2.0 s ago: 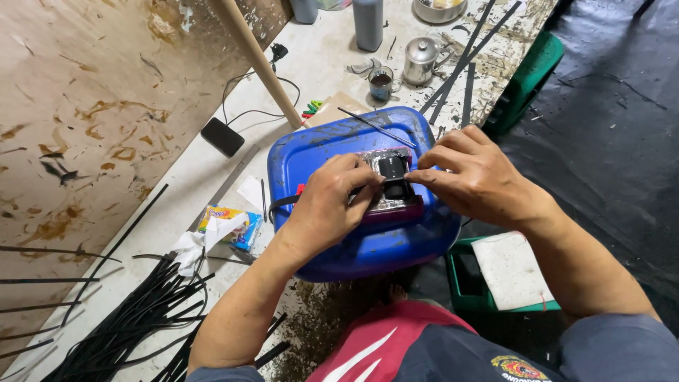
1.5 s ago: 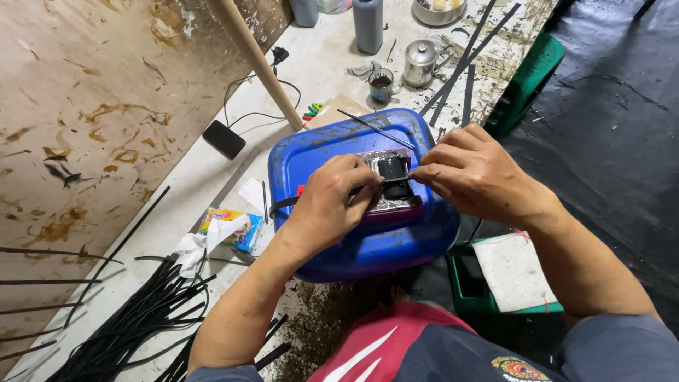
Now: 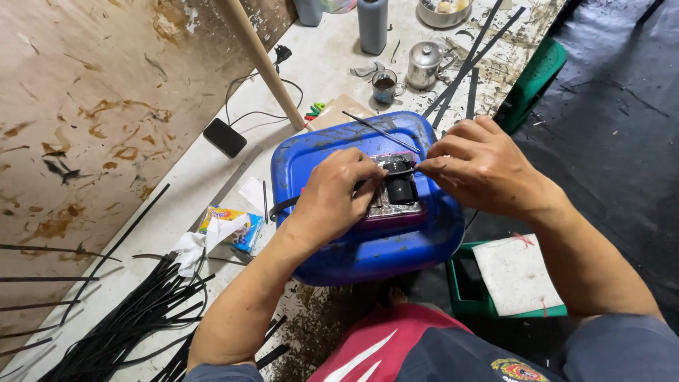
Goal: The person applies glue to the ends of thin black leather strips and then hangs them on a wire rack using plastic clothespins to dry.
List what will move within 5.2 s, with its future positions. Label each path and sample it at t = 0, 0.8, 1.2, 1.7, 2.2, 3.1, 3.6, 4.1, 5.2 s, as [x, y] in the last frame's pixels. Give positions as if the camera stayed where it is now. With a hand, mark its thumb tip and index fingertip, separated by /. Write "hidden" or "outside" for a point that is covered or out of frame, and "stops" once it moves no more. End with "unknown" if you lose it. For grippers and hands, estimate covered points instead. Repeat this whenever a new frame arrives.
right hand: [427, 168]/[426, 172] [405, 174]/[403, 178] [425, 174]/[426, 174] [434, 174]/[433, 177] [426, 177]/[428, 179] [416, 179]/[418, 181] [436, 175]/[435, 179] [439, 177]/[434, 179] [410, 173]/[408, 173]

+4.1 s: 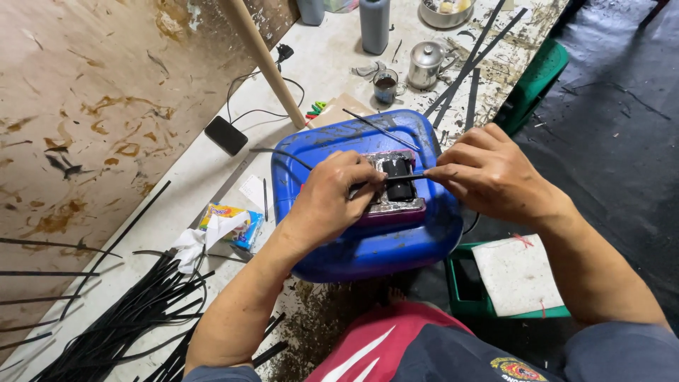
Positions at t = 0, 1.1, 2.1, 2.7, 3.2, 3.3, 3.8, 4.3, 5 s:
thin black leather strip: [401, 177] [393, 176] [395, 178] [398, 179] [393, 178] [399, 177] [396, 177] [410, 175] [430, 174]
left hand: [374, 186]/[379, 189] [377, 183]/[380, 190] [378, 185]/[382, 188] [377, 185]/[383, 188] [377, 185]/[384, 187] [372, 183]/[381, 186] [373, 181]/[381, 183] [373, 176]/[384, 178] [373, 191]/[405, 172]
right hand: [436, 175]/[432, 177] [408, 171]/[406, 171] [407, 176]/[410, 178] [416, 176]/[420, 181] [410, 176]/[410, 182] [424, 175]/[425, 179] [425, 174]/[418, 179] [449, 173]/[441, 180] [479, 170]/[456, 177]

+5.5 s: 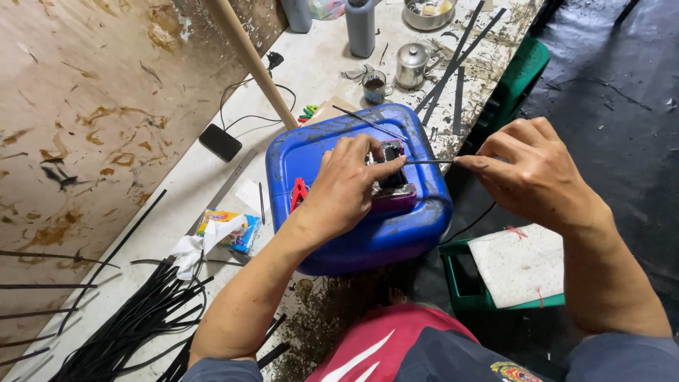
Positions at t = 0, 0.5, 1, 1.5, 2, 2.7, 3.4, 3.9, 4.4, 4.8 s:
thin black leather strip: [431, 160] [442, 160] [422, 217] [348, 341] outside outside outside outside outside outside
left hand: [368, 179]/[407, 161] [370, 181]/[415, 157] [393, 239]/[389, 246] [309, 355]/[322, 369] outside outside outside outside unknown
right hand: [472, 159]/[459, 161] [481, 161]/[472, 162] [469, 224]/[452, 217] [396, 340]/[385, 345] [339, 374]/[317, 371] outside outside outside outside outside

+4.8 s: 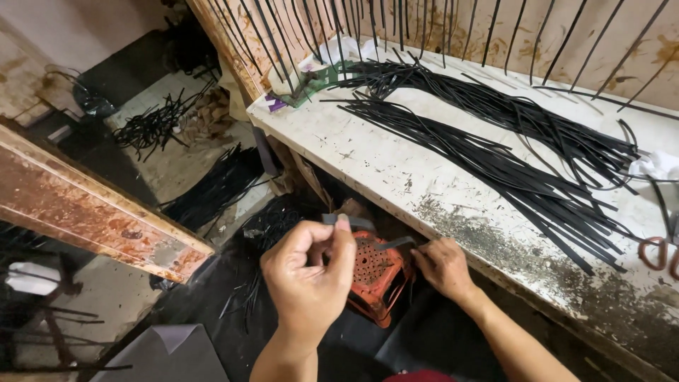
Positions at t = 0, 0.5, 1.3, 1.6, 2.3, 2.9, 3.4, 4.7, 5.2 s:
thin black leather strip: [403, 241] [379, 140] [351, 4] outside outside outside outside outside outside
left hand: [346, 225]/[344, 251] [294, 219]/[290, 243] [313, 138]/[312, 158] [310, 104]/[315, 126] [325, 53]/[326, 69] outside outside outside outside
right hand: [413, 253]/[422, 255] [405, 145]/[417, 156] [363, 9]/[376, 27] outside outside outside outside outside outside

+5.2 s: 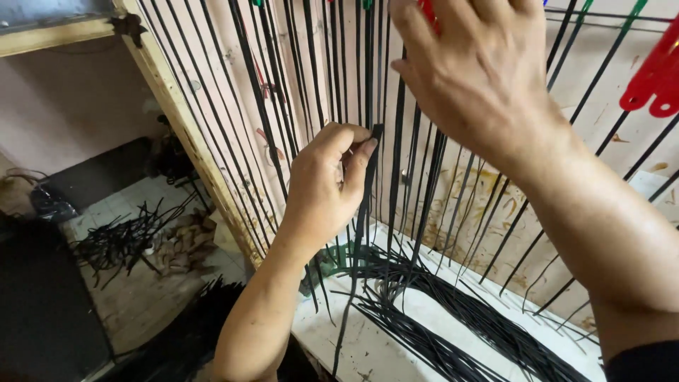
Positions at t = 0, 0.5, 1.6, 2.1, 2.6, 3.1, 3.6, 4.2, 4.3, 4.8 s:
thin black leather strip: [356, 244] [363, 238] [368, 234] [373, 221] [375, 211] [368, 214] [370, 217] [380, 211] [360, 212] [360, 212]
red plastic clothespin: hidden [371, 4] outside [374, 7] [371, 16] [370, 15] [370, 16] [375, 11] [375, 9] outside
left hand: [371, 146]/[372, 140] [370, 134]/[371, 121] [370, 120]/[373, 108] [370, 89]/[375, 87] [370, 67]/[373, 69] [370, 64]/[373, 60] [368, 63]/[372, 61] [372, 65]/[378, 67] [368, 74]/[376, 73] [338, 134]/[345, 122]

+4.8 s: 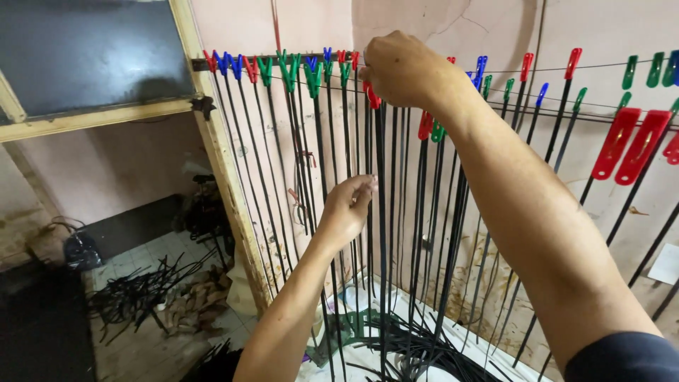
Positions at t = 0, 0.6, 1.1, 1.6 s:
red plastic clothespin: [371, 92] [346, 93] [347, 89] hidden
left hand: [370, 192]/[376, 182] [341, 213]/[351, 201] [343, 217]/[347, 201] [411, 297]/[413, 287]
right hand: [361, 74]/[385, 94] [334, 74]/[350, 89] [349, 66]/[348, 73] [417, 196]/[413, 186]

